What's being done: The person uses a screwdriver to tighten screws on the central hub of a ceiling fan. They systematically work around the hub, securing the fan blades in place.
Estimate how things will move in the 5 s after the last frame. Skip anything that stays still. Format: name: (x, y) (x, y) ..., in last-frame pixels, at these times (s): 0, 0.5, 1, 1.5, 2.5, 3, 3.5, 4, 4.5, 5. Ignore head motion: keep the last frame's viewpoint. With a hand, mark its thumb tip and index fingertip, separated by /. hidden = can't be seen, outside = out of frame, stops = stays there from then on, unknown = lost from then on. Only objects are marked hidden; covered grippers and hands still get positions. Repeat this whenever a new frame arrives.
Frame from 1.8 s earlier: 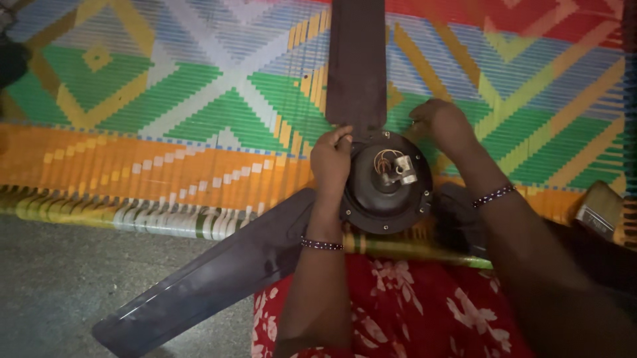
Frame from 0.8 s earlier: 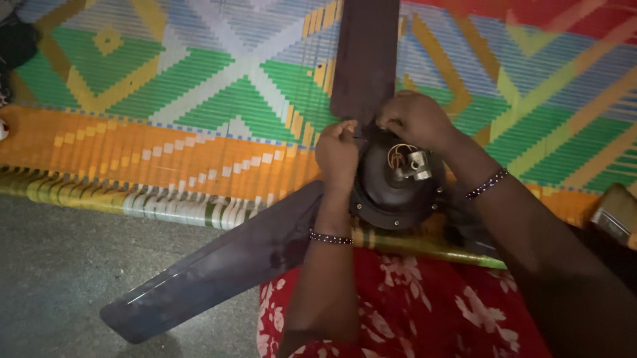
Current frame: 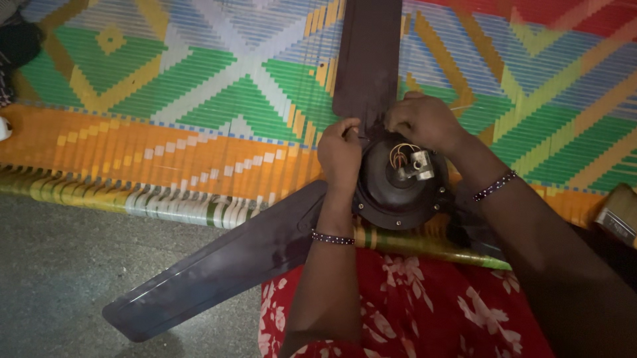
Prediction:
black-handled screwdriver: hidden hidden hidden (443, 103) (443, 117) (439, 110) (430, 109) (424, 108) (424, 108) (426, 115)
left hand: (353, 128)/(355, 121) (351, 129)/(347, 115) (357, 124)/(356, 109) (380, 125)/(381, 112) (378, 132)/(380, 110) (372, 127)/(375, 108) (374, 125)/(375, 108) (371, 124)/(375, 109) stops
right hand: (393, 129)/(393, 127) (394, 128)/(389, 123) (403, 114)/(400, 106) (449, 108)/(434, 90) (447, 113)/(449, 91) (449, 105)/(454, 86) (433, 103)/(439, 83) (422, 98)/(426, 86) (410, 103)/(440, 93) (421, 116)/(432, 101)

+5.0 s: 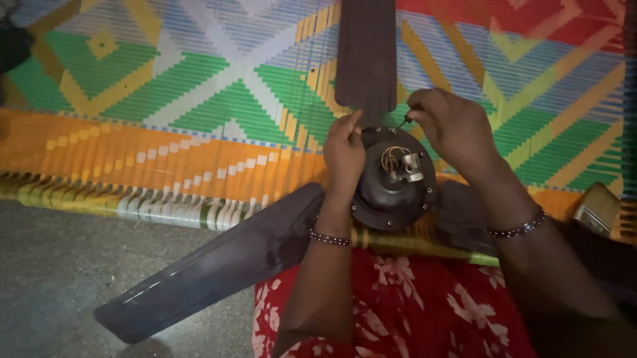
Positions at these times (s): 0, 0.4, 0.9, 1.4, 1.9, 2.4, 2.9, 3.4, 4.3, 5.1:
right hand: (406, 117)/(417, 103) (414, 103)/(416, 81) (411, 109)/(424, 91) (419, 104)/(426, 87) (420, 104)/(430, 96) (424, 110)/(423, 93) (426, 113)/(423, 84) (433, 111)/(429, 93) (426, 104)/(435, 89) (427, 110)/(435, 98)

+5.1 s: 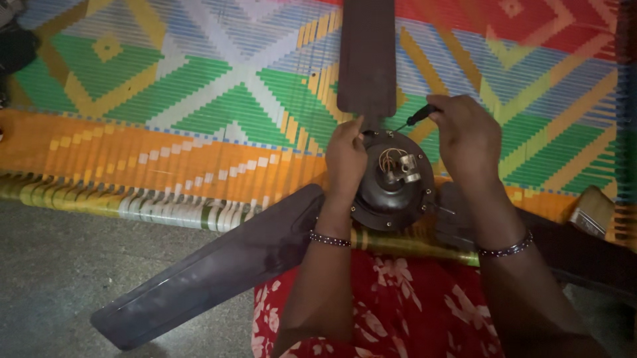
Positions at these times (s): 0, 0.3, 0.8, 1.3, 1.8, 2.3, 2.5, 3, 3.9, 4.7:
right hand: (426, 113)/(434, 102) (423, 112)/(435, 99) (425, 126)/(420, 107) (418, 111)/(429, 94) (422, 108)/(431, 95) (412, 123)/(420, 107) (416, 131)/(440, 118) (406, 123)/(412, 101) (418, 124)/(414, 107) (410, 119)/(422, 111)

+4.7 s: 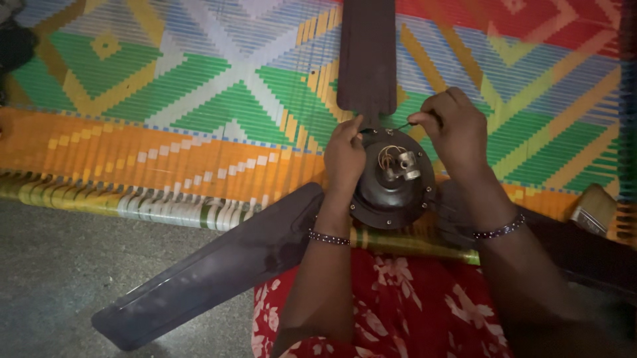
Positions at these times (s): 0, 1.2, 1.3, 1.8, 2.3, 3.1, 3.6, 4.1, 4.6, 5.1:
black-handled screwdriver: (415, 120) (417, 119) (416, 119) (412, 116) (411, 118) (415, 111) (405, 117) (405, 117) (399, 114) (392, 112)
right hand: (409, 118)/(422, 109) (426, 126)/(426, 113) (422, 127)/(426, 113) (417, 121)/(417, 103) (416, 123)/(421, 117) (426, 115)/(423, 109) (419, 117)/(410, 115) (421, 117)/(409, 116) (401, 119)/(415, 106) (391, 116)/(399, 103)

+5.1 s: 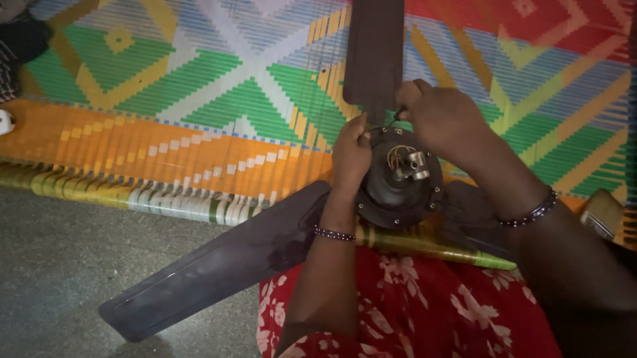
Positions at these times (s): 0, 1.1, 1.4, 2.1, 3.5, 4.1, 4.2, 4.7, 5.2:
black-handled screwdriver: (400, 112) (408, 116) (405, 117) (405, 117) (413, 115) (409, 117) (409, 110) (408, 116) (406, 114)
right hand: (399, 116)/(407, 103) (402, 110)/(424, 107) (401, 114)/(417, 104) (405, 109)/(422, 100) (418, 95)/(442, 97) (411, 106)/(434, 108) (413, 96)/(430, 96) (411, 106)/(435, 104) (409, 108)/(420, 95)

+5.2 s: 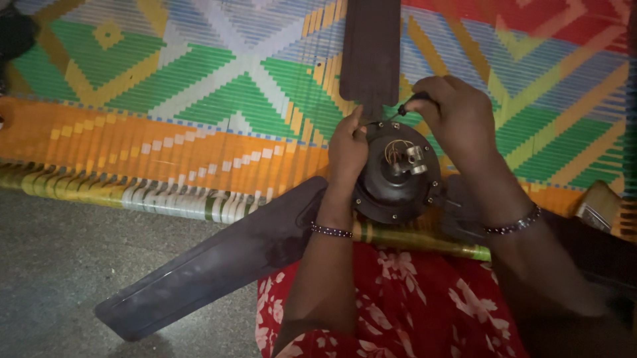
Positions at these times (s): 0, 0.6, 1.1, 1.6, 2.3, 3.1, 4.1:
right hand: (408, 102)/(420, 88) (409, 101)/(424, 90) (407, 98)/(435, 93) (416, 109)/(429, 97) (416, 102)/(429, 96) (410, 108)/(422, 100) (411, 100)/(434, 101)

